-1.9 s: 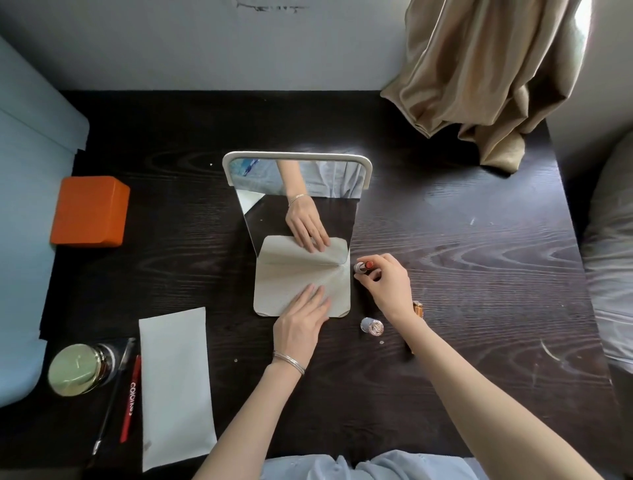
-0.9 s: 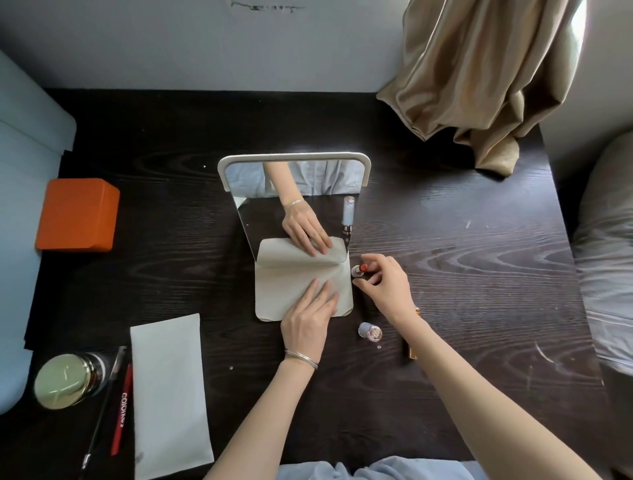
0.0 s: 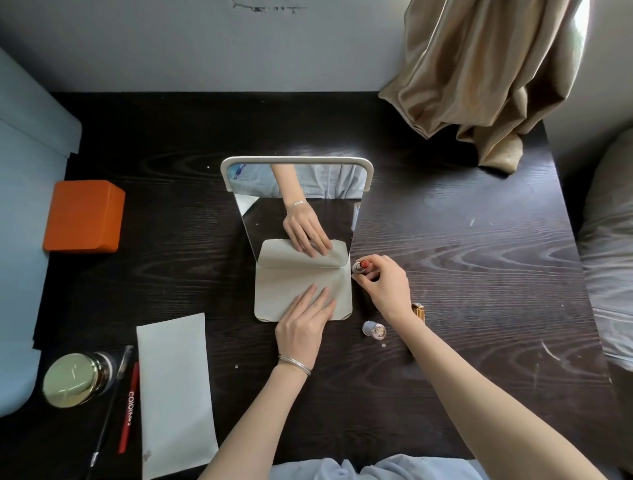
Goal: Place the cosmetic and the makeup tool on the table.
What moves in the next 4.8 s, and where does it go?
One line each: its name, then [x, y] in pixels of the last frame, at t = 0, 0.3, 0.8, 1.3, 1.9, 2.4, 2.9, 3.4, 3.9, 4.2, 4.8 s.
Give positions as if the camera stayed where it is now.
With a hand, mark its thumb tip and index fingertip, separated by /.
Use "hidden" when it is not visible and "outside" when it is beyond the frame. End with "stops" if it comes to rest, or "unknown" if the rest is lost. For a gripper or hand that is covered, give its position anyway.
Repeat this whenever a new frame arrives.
black lipstick cap: hidden hidden [390, 293] [388, 294] [386, 269] [379, 268] stops
lavender lipstick cap: [371, 329] [371, 329] [371, 329] [371, 329] [371, 329] [371, 328] [350, 317] [330, 324] [341, 349] [339, 334] [345, 327]
pink lipstick with rose-gold base: [379, 332] [379, 332] [379, 332] [379, 332] [379, 332] [377, 332] [370, 341] [360, 354] [374, 335] [369, 340] [377, 342]
left hand: [328, 311]/[336, 302] [329, 312]/[337, 303] [390, 299]/[386, 282] [377, 301]/[373, 285] [371, 342]/[373, 309] [376, 332]/[377, 316] [362, 327]/[368, 325] [328, 318]/[341, 322] [349, 340]/[364, 336] [377, 340]/[368, 331] [376, 331]/[377, 324]
right hand: [352, 273]/[357, 268] [353, 277]/[357, 266] [394, 279]/[390, 275] [384, 298]/[372, 290] [379, 276]/[384, 267] [372, 276]/[381, 267] [367, 336]/[357, 334] [359, 357]/[355, 370] [373, 355]/[364, 338] [365, 360]/[362, 340] [384, 333]/[362, 338]

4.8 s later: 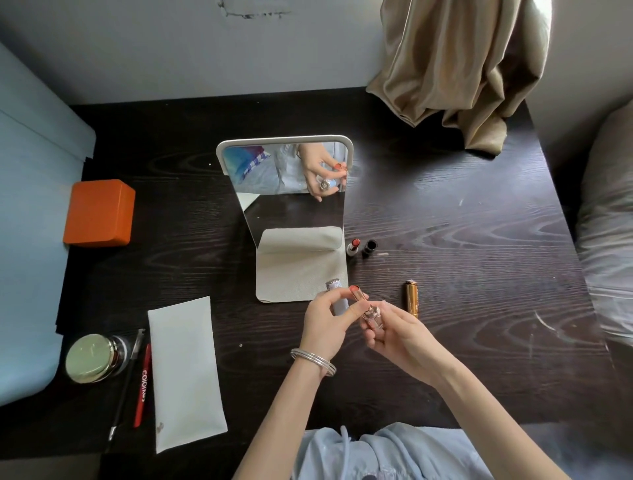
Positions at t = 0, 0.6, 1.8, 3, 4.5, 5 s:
lavender lipstick cap: [337, 296] [333, 296] [330, 283] [309, 278] [382, 283] [378, 266]
pink lipstick with rose-gold base: [368, 309] [362, 309] [359, 287] [354, 265] stops
left hand: [367, 298]/[366, 292] [361, 297]/[360, 290] [360, 291]/[355, 276] [319, 285]/[330, 277] [320, 290]/[326, 286] [319, 293]/[324, 288]
right hand: [373, 299]/[355, 308] [374, 295]/[355, 309] [353, 303]/[354, 289] [352, 274]/[355, 260] [368, 288]/[371, 274] [369, 274]/[372, 265]

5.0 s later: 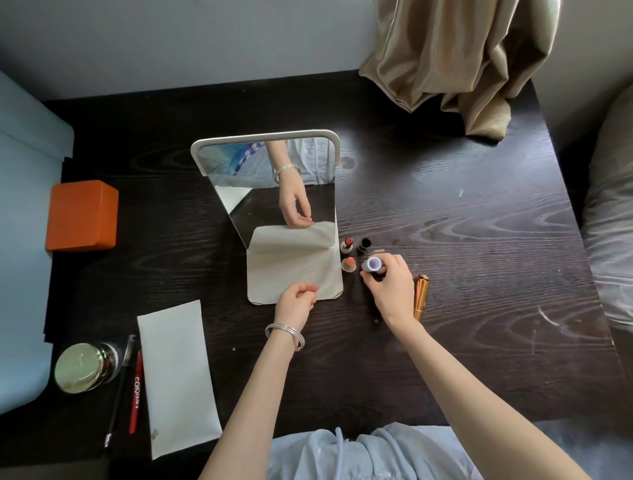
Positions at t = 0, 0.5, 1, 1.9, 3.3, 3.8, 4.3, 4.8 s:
coral lipstick with gold base: [417, 314] [417, 314] [417, 314] [417, 314] [431, 338] [287, 455] outside outside
gold lipstick cap with jeweled top: [421, 290] [421, 290] [421, 290] [421, 290] [423, 318] [266, 428] [170, 473] outside
left hand: [313, 294]/[318, 288] [312, 294]/[318, 289] [315, 308]/[313, 280] [313, 311]/[310, 278] [317, 310]/[329, 307] [313, 310]/[330, 320] [279, 308]/[296, 319] [281, 318]/[278, 323]
right hand: [364, 273]/[367, 263] [364, 273]/[368, 263] [365, 273]/[369, 261] [363, 275]/[368, 257] [423, 319]/[430, 312] [324, 329]/[317, 339] [287, 333]/[279, 354] [285, 338]/[282, 319]

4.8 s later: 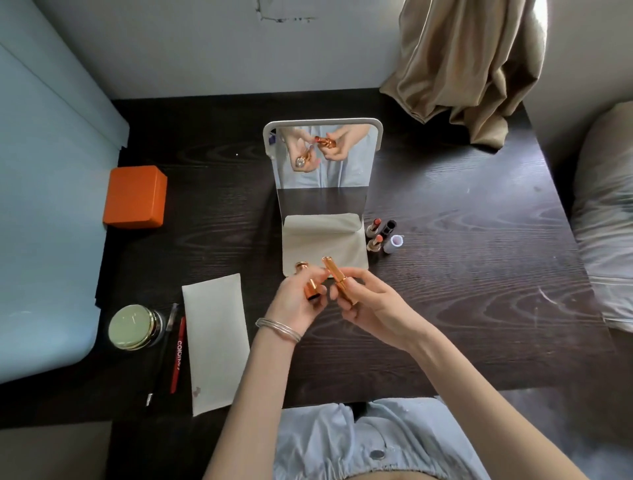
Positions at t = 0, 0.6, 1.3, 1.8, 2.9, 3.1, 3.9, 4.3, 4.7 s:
coral lipstick with gold base: [339, 279] [345, 292] [351, 289] [345, 284] [347, 283] [359, 278] [377, 263] stops
gold lipstick cap with jeweled top: [308, 281] [308, 281] [316, 279] [312, 273] [321, 271] [331, 272] [341, 278] [345, 280] [349, 276]
left hand: [330, 271]/[330, 272] [342, 279]/[322, 257] [347, 281]/[336, 253] [344, 274]/[334, 250] [346, 275]/[337, 254] [354, 278]/[345, 257] [345, 287]/[346, 275] [354, 285]/[350, 271] [357, 282]/[354, 270]
right hand: [339, 281]/[329, 275] [349, 289]/[342, 292] [353, 275]/[343, 297] [351, 279]/[337, 283] [338, 303]/[339, 291] [351, 292]/[354, 282] [372, 270]/[376, 263] [373, 271]/[375, 263] [374, 271]/[382, 260]

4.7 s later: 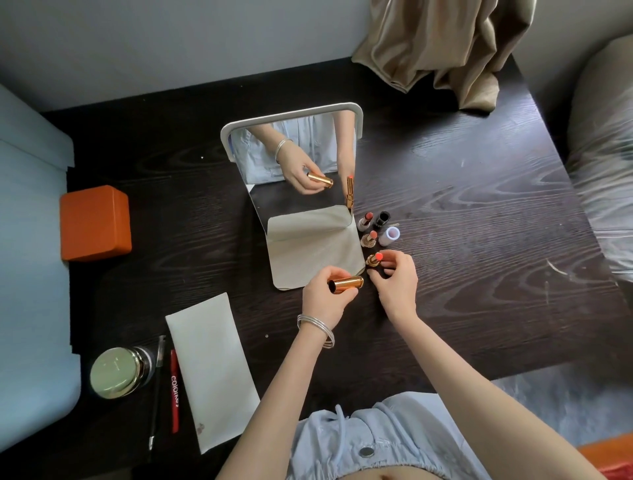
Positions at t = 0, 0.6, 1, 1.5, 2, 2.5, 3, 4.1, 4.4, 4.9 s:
gold lipstick cap with jeweled top: [346, 284] [371, 290] [384, 296] [393, 291] [407, 268] [402, 260] [395, 256] stops
left hand: [355, 287]/[351, 274] [376, 299]/[373, 280] [387, 304]/[390, 282] [398, 293]/[393, 280] [382, 291]/[379, 287] [362, 295]/[367, 291] [356, 295]/[364, 292] [344, 299]/[353, 294] [315, 312]/[326, 305] [223, 355]/[225, 342]
right hand: [371, 268]/[379, 255] [363, 304]/[365, 289] [375, 303]/[376, 292] [392, 301]/[390, 287] [396, 273]/[397, 269] [391, 261]/[396, 253] [391, 262]/[393, 256] [365, 292]/[376, 284] [326, 308]/[335, 296] [250, 358]/[256, 340]

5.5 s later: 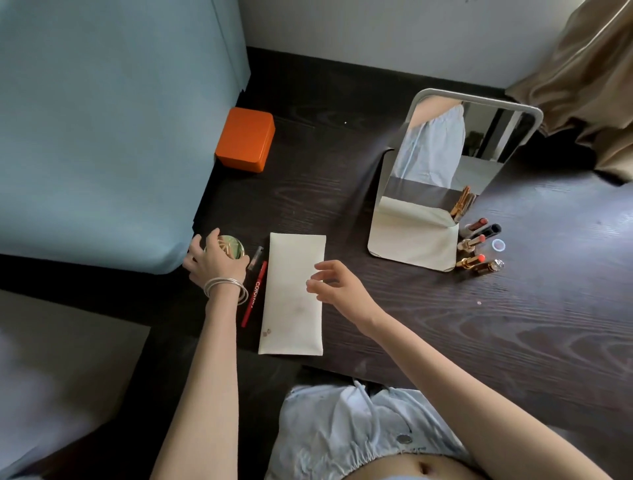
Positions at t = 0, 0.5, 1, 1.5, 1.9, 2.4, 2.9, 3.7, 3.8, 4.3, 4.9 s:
round green and gold cushion compact: [226, 249] [309, 257] [381, 283] [387, 295] [389, 294] [387, 296] [387, 302] [388, 274] [388, 274] [377, 260] [368, 248]
dark makeup puff with teal ribbon: hidden hidden hidden hidden hidden hidden hidden [389, 275] [389, 274] [381, 259] [380, 254]
left hand: [245, 257]/[216, 231] [326, 251]/[309, 229] [392, 270]/[393, 260] [400, 290]/[398, 275] [403, 291]/[400, 275] [399, 284]/[397, 275] [408, 300]/[403, 302] [381, 266]/[383, 250] [381, 265]/[383, 249] [362, 250]/[374, 234] [352, 239]/[368, 223]
right hand: [305, 280]/[312, 266] [343, 273]/[335, 260] [385, 276]/[381, 258] [388, 294]/[390, 278] [394, 296]/[394, 278] [390, 294]/[390, 273] [388, 298]/[385, 275] [394, 273]/[391, 262] [386, 267]/[393, 258] [377, 260]/[384, 248] [365, 253]/[370, 237]

